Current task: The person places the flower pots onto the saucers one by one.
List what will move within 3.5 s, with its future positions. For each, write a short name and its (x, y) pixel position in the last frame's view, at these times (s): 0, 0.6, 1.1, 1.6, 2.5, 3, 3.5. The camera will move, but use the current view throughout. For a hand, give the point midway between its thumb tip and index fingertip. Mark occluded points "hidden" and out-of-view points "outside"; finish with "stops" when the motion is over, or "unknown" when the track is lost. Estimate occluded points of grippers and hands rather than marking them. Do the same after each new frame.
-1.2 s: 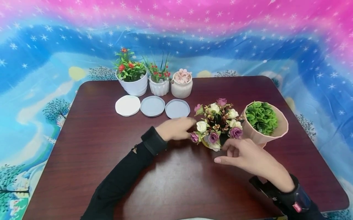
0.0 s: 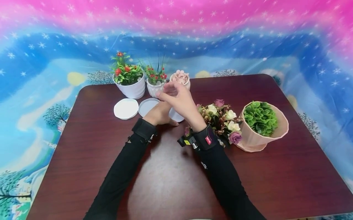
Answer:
gray saucer: (176, 114) (175, 119) (175, 123) (175, 131) (183, 165) (185, 166) hidden
left hand: (180, 113) (176, 118) (177, 124) (176, 132) (184, 167) (187, 165) unknown
right hand: (162, 90) (169, 93) (181, 91) (181, 87) (184, 86) (179, 74) unknown

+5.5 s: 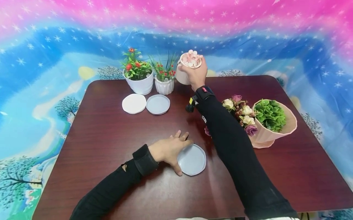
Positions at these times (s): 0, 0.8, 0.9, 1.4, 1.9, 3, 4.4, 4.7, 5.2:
cream pot with pink succulent: (189, 67) (186, 67) (186, 68) (187, 74) (188, 82) (190, 100) (193, 116) (194, 119) (196, 125)
right hand: (188, 61) (185, 58) (185, 60) (185, 68) (187, 76) (187, 94) (191, 111) (192, 114) (195, 122)

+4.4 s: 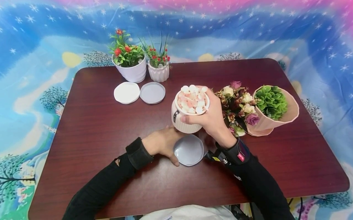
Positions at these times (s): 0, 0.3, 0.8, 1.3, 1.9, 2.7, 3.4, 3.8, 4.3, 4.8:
cream pot with pink succulent: (190, 108) (190, 111) (192, 118) (194, 124) (196, 130) (195, 140) (190, 144) (188, 143) stops
left hand: (188, 148) (188, 147) (187, 146) (186, 146) (187, 149) (187, 147) (187, 148) (186, 147) (185, 146) (184, 142)
right hand: (188, 103) (189, 106) (192, 114) (193, 121) (195, 128) (193, 141) (188, 147) (187, 146) (187, 145) (199, 138)

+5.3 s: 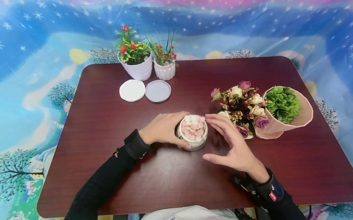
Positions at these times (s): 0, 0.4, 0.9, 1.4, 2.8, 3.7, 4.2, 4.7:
cream pot with pink succulent: (192, 131) (193, 112) (193, 116) stops
gray saucer: (191, 138) (192, 121) stops
gray saucer: (158, 91) (158, 91) (158, 91) (158, 92) (159, 133) (161, 147) stops
left hand: (194, 132) (190, 113) (175, 103) (163, 91) (161, 131) (165, 148) (163, 139) (160, 138)
right hand: (209, 138) (210, 135) (219, 120) (244, 95) (271, 86) (260, 88) (251, 83) unknown

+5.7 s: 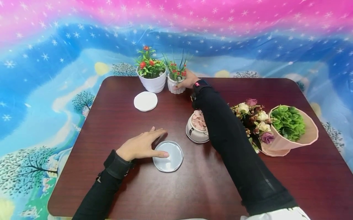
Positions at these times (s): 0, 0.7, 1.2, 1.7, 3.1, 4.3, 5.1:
white ribbed pot with grass and red flowers: hidden (177, 78) (188, 58) (186, 55) (183, 54) (179, 84) (177, 107)

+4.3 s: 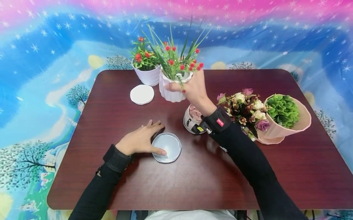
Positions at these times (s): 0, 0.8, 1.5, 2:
white ribbed pot with grass and red flowers: (176, 76) (174, 99) (174, 119) (175, 127)
right hand: (172, 73) (170, 96) (171, 119) (173, 126)

